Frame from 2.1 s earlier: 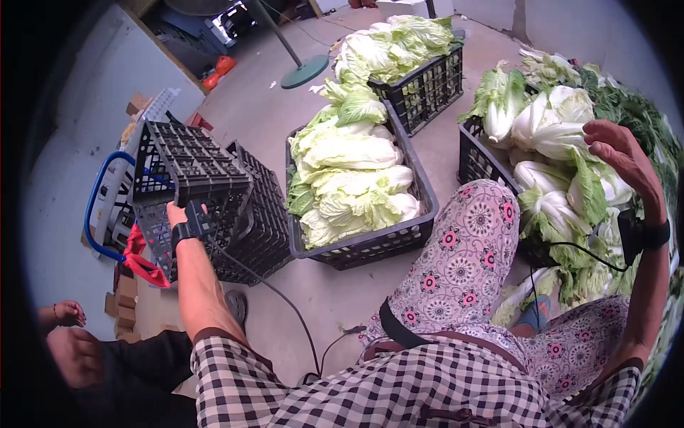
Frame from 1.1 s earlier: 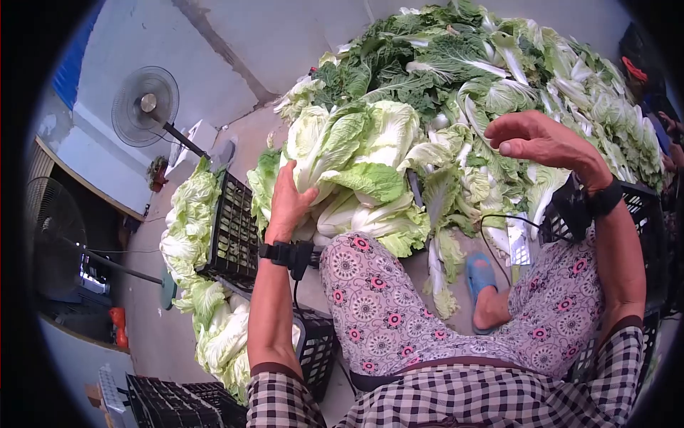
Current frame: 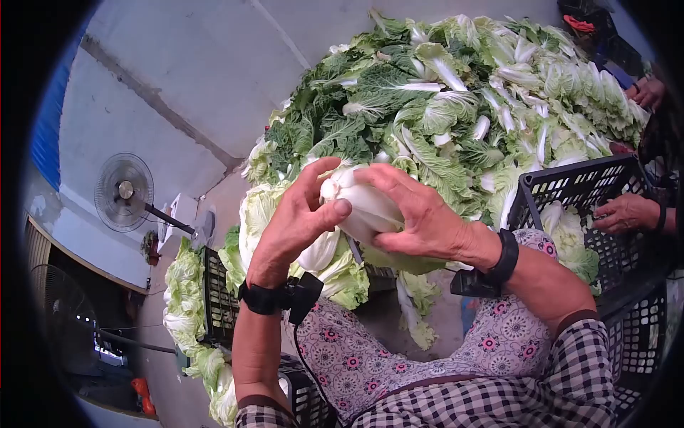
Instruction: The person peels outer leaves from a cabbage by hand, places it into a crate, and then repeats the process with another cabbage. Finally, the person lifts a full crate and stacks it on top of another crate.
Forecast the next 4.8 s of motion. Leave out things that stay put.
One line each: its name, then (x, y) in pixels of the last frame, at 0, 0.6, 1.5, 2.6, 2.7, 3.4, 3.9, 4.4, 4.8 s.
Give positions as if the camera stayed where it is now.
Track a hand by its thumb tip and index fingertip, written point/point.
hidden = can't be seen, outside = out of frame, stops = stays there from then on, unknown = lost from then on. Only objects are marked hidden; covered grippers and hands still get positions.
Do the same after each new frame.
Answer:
napa cabbage with green outer leaves: (379, 216) (378, 241) (347, 228) (416, 45) (382, 42) (657, 267) (566, 253) hidden hidden
pale napa cabbage: (320, 246) (320, 246) (320, 246) (320, 246) (320, 246) (320, 246) (320, 246) (292, 228) (279, 220)
left hand: (353, 209)/(338, 164) (348, 224)/(332, 184) (286, 229)/(307, 205) (350, 237)/(358, 226) (345, 236)/(354, 225) (341, 239)/(351, 225) (278, 243)/(281, 233) (319, 251)/(294, 231) (294, 242)/(281, 227)
right hand: (381, 239)/(360, 174) (405, 187)/(407, 136) (352, 245)/(347, 187) outside outside unknown

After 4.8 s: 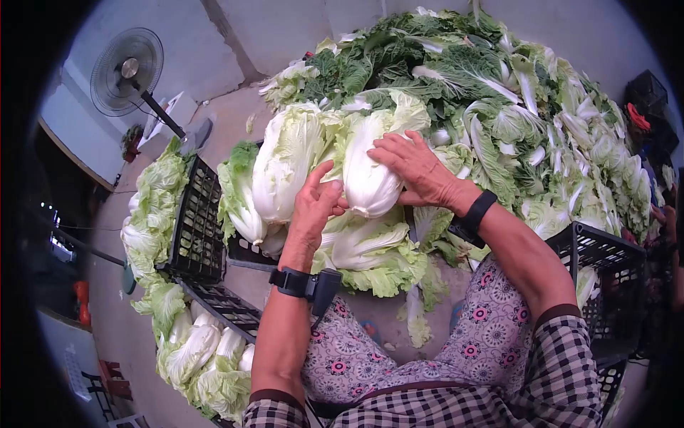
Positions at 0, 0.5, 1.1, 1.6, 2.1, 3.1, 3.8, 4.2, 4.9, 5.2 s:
pale napa cabbage: (374, 163) (389, 170) (586, 183) (631, 262) (592, 298) (592, 298) (592, 298) (592, 298) hidden hidden
large white napa cabbage: (286, 160) (286, 160) (286, 160) (284, 165) (288, 161) (280, 170) (308, 180) (385, 167) (624, 237) (626, 269)
left hand: (349, 193)/(328, 166) (359, 177)/(342, 153) (368, 170)/(375, 163) (263, 178)/(250, 170) (282, 196)/(267, 188) (289, 210)/(259, 192) (254, 186)/(266, 177) (392, 259)/(324, 154) (256, 206)/(254, 191) (236, 215)/(215, 206)
right hand: (396, 197)/(372, 151) (412, 187)/(410, 102) (642, 171)/(617, 140) (657, 251)/(647, 240) (618, 223)/(621, 211) (399, 226)/(388, 216) (384, 229)/(364, 146) (434, 206)/(436, 116) (660, 261)/(651, 239) (631, 282)/(635, 275)

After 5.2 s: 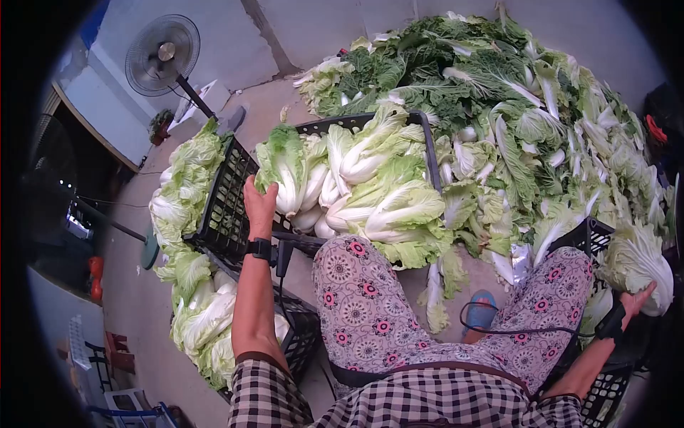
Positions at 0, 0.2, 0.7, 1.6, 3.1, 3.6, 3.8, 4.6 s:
large white napa cabbage: (638, 265) (615, 276) (602, 280) (602, 280) hidden hidden hidden hidden
small green-tipped napa cabbage: (284, 171) (281, 169) (280, 168) (463, 189) (615, 215) (616, 244) (605, 248) (606, 250)
slender napa cabbage: (373, 148) (373, 148) (373, 148) (373, 148) (373, 148) (373, 148) (374, 146) (387, 104)
left hand: (277, 186)/(256, 177) (288, 196)/(266, 187) (290, 192)/(273, 185) (460, 230)/(448, 153) (409, 192)/(407, 172) (346, 159)/(334, 148) (362, 171)/(345, 159) (356, 131)/(339, 95)
right hand: (642, 281)/(647, 275) (609, 294)/(618, 287) (640, 199)/(636, 187) (472, 220)/(473, 161) (660, 201)/(645, 182) (634, 255)/(634, 247) (622, 259)/(614, 256) (642, 203)/(647, 194)

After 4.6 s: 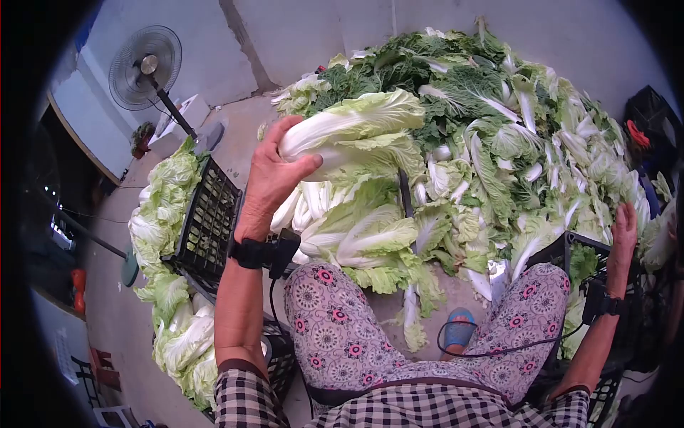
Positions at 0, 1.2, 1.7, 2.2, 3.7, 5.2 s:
slender napa cabbage: (351, 134) (444, 212) (518, 195) (614, 243) (593, 300) hidden
leafy yellow-green napa cabbage: (374, 238) (374, 238) (374, 238) (374, 238) (380, 180) (581, 300)
left hand: (320, 162)/(304, 124) (419, 239)/(414, 194) (399, 219)/(393, 189) (351, 193)/(353, 179) (372, 187)/(354, 127) (373, 209)/(378, 195)
right hand: (621, 216)/(627, 205) (446, 234)/(444, 204) (534, 198)/(529, 177) (627, 243)/(623, 238) (388, 196)/(398, 155) (600, 249)/(612, 234)

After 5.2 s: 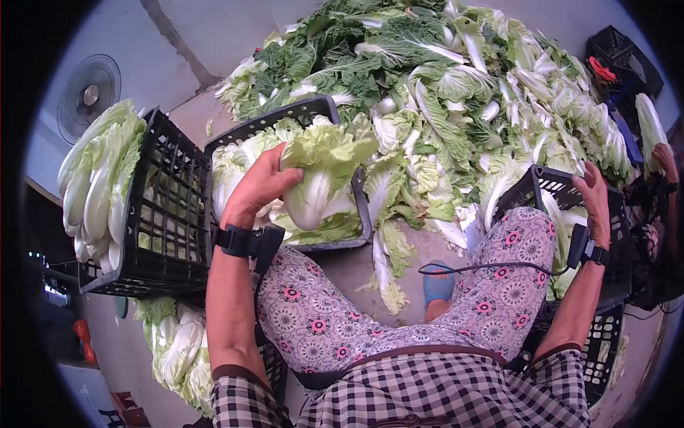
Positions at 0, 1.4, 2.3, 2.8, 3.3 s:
short pale napa cabbage: (321, 171) (575, 64) hidden hidden hidden
left hand: (302, 173)/(307, 158) (221, 167)/(226, 161) (241, 178)/(252, 170) (259, 174)/(265, 172) (327, 192)/(323, 193)
right hand: (574, 179)/(585, 163) (576, 60)/(578, 37) (543, 155)/(537, 122) (447, 153)/(431, 116) (476, 193)/(469, 157)

